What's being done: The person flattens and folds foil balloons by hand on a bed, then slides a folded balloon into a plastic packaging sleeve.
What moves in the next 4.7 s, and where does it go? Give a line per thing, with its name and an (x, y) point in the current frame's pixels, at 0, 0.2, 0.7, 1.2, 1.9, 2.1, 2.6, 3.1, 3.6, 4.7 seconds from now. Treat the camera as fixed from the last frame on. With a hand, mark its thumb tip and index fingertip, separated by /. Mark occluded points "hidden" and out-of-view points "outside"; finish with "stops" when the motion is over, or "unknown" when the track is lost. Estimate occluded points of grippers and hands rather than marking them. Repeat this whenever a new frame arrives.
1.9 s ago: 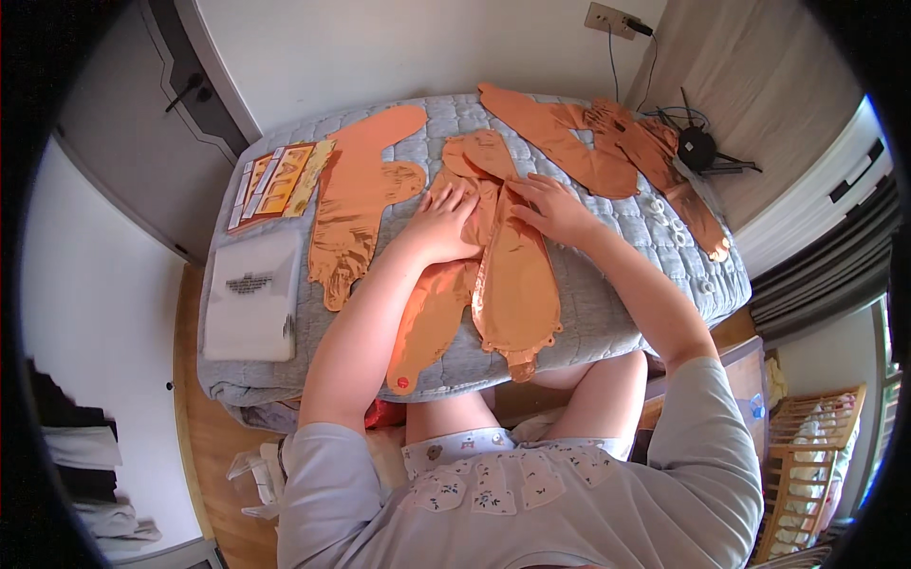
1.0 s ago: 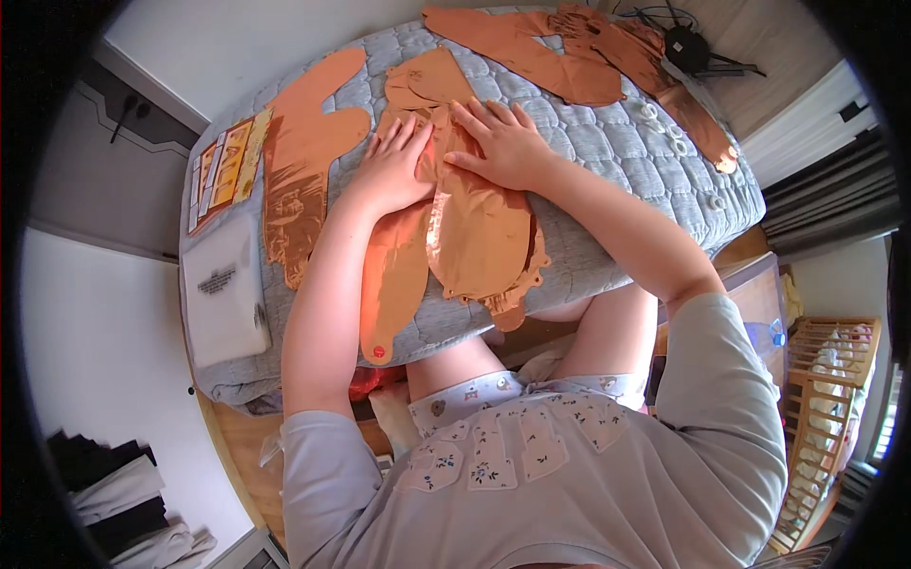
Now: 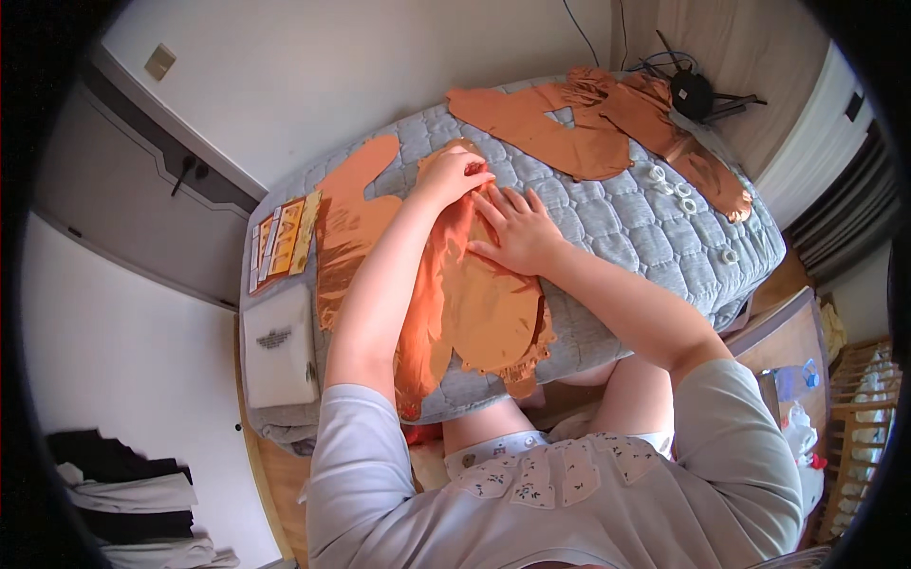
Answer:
rose-gold foil letter balloon: (464, 267) (466, 264) (465, 271) (450, 253) (456, 276) (458, 276) (459, 270) (455, 253) (452, 246) (457, 278)
left hand: (490, 173)/(481, 161) (495, 178)/(483, 157) (496, 175)/(477, 144) (520, 285)/(526, 281) (535, 342)/(556, 315) (423, 321)/(449, 305) (456, 323)/(472, 312) (502, 315)/(500, 264) (498, 321)/(481, 244) (505, 369)/(484, 306)

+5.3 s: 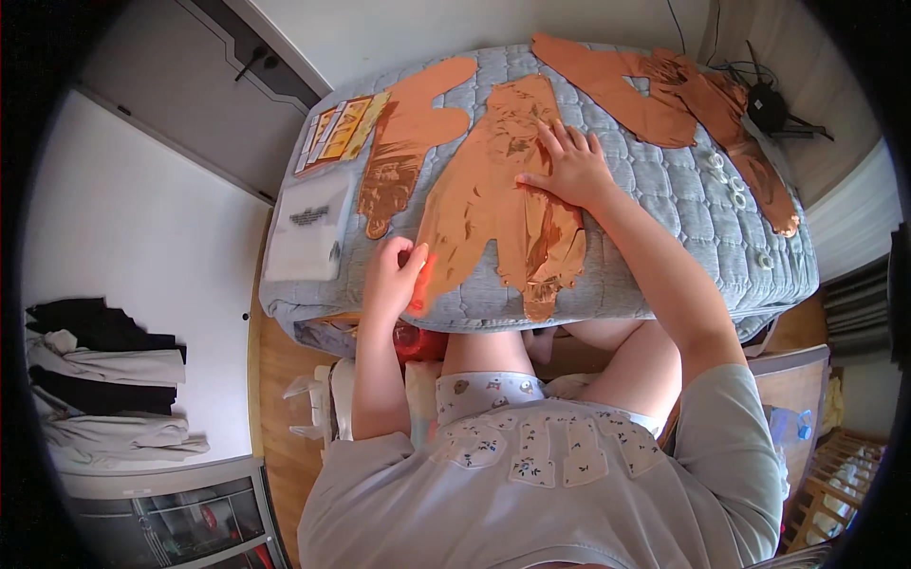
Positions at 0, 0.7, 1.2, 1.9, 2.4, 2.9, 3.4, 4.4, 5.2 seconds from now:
rose-gold foil letter balloon: (505, 196) (546, 212) (538, 190) (543, 192) (542, 192) (540, 186) (535, 184) (546, 190) (546, 177)
left hand: (423, 249)/(407, 249) (533, 186)/(545, 168) (512, 186)/(511, 140) (523, 188)/(522, 138) (523, 196)/(521, 144) (524, 195)/(525, 144) (501, 140)/(505, 111) (534, 179)/(536, 137) (533, 186)/(539, 144)
right hand: (520, 180)/(545, 123) (554, 163)/(543, 124) (548, 162)/(543, 123) (557, 155)/(556, 141) (555, 155)/(552, 138) (512, 262)/(499, 227) (511, 275)/(494, 226) (568, 159)/(562, 142) (519, 237)/(508, 219)

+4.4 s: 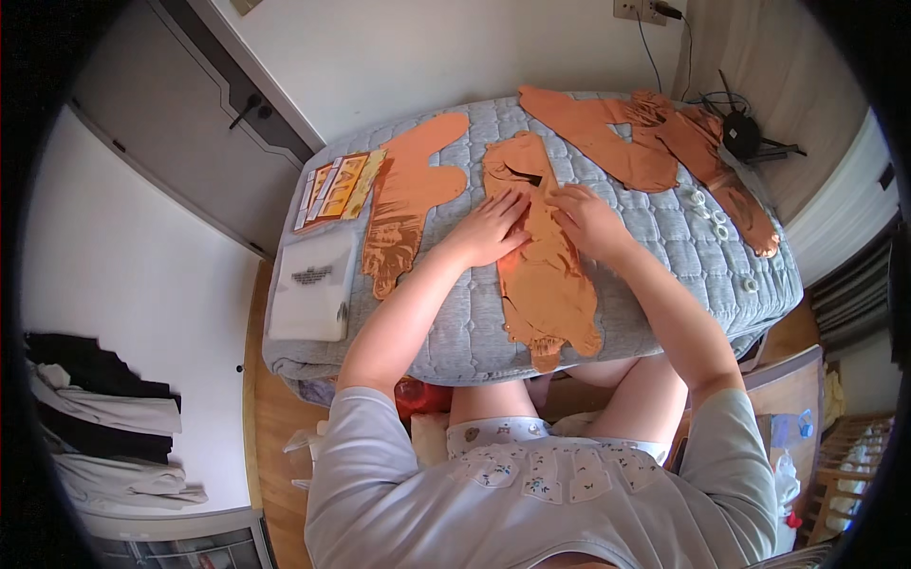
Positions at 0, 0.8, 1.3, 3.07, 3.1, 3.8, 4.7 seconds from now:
left hand: (526, 235)/(525, 194) (525, 242)/(528, 200) (486, 194)/(481, 177) (531, 251)/(532, 207) (532, 253)/(532, 208) (544, 269)/(534, 203) (541, 262)/(535, 201)
right hand: (557, 214)/(550, 197) (518, 294)/(506, 277) (512, 325)/(498, 279) (545, 288)/(531, 268) (553, 281)/(541, 263) (582, 295)/(564, 286) (570, 305)/(550, 268)

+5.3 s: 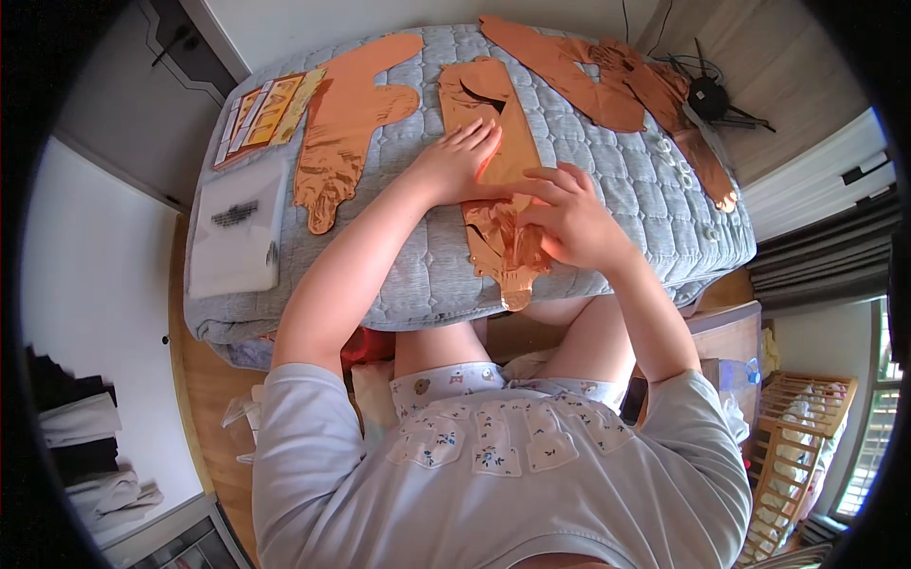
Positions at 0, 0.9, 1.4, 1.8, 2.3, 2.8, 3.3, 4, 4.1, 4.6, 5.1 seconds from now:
right hand: (544, 234)/(526, 223) (529, 232)/(519, 222) (554, 232)/(555, 183) (570, 246)/(550, 237) (544, 248)/(521, 235) (537, 252)/(513, 236) (535, 250)/(520, 235) (532, 238)/(519, 227) (527, 247)/(515, 234) (532, 228)/(520, 207) (531, 233)/(521, 167)

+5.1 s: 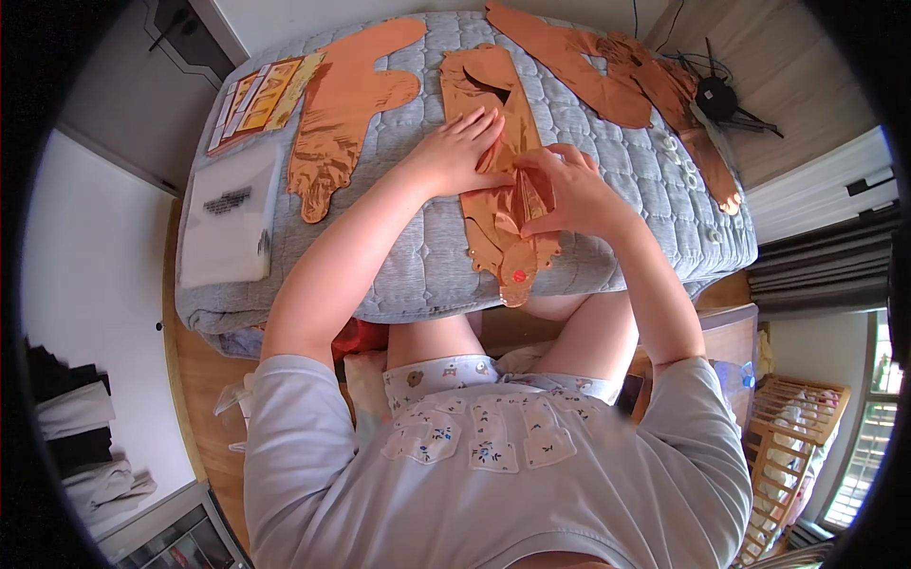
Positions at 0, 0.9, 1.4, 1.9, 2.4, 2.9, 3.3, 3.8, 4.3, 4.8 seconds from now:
rose-gold foil letter balloon: (504, 168) (508, 168) (507, 193) (501, 213) (501, 213) (501, 213) (503, 210) (503, 164) stops
right hand: (531, 226)/(523, 159) (564, 201)/(542, 165) (563, 258)/(537, 225) (543, 273)/(521, 248) (548, 277)/(526, 251) (547, 276)/(531, 243) (539, 277)/(522, 254) (526, 203)/(522, 187) (523, 204)/(523, 182) (558, 233)/(565, 192)

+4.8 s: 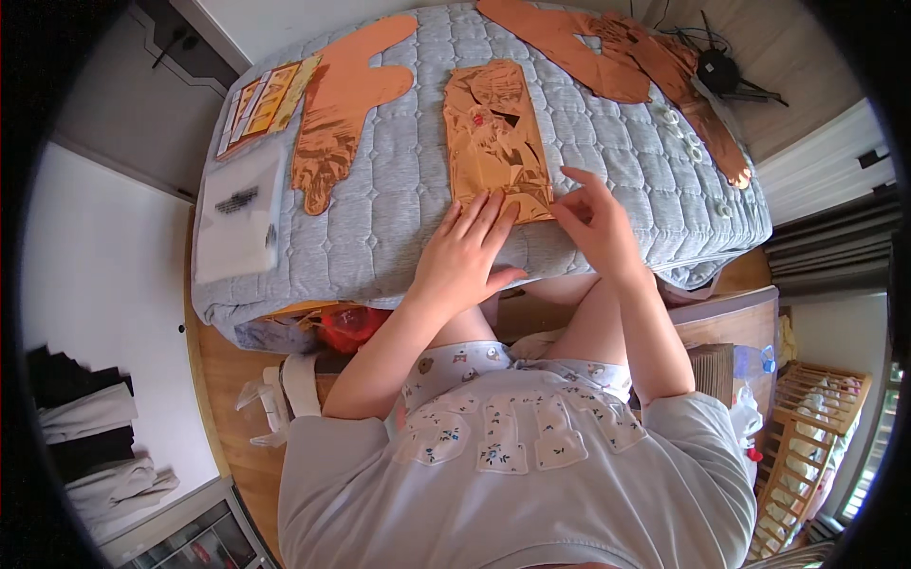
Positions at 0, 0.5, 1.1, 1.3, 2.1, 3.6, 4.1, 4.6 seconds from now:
rose-gold foil letter balloon: (495, 142) (497, 142) (494, 146) (494, 145) (497, 159) (495, 180) stops
left hand: (520, 272)/(513, 210) (516, 275)/(520, 216) (472, 264)/(476, 225) (465, 259)/(464, 227) (474, 270)/(463, 200) (447, 244)/(471, 196) (444, 229)/(471, 191) (449, 222)/(470, 196)
right hand: (557, 210)/(562, 169) (559, 213)/(556, 194) (555, 246)/(544, 218) (555, 246)/(544, 217) (549, 254)/(549, 210) (538, 239)/(523, 192) (529, 232)/(515, 188) (530, 222)/(515, 189)

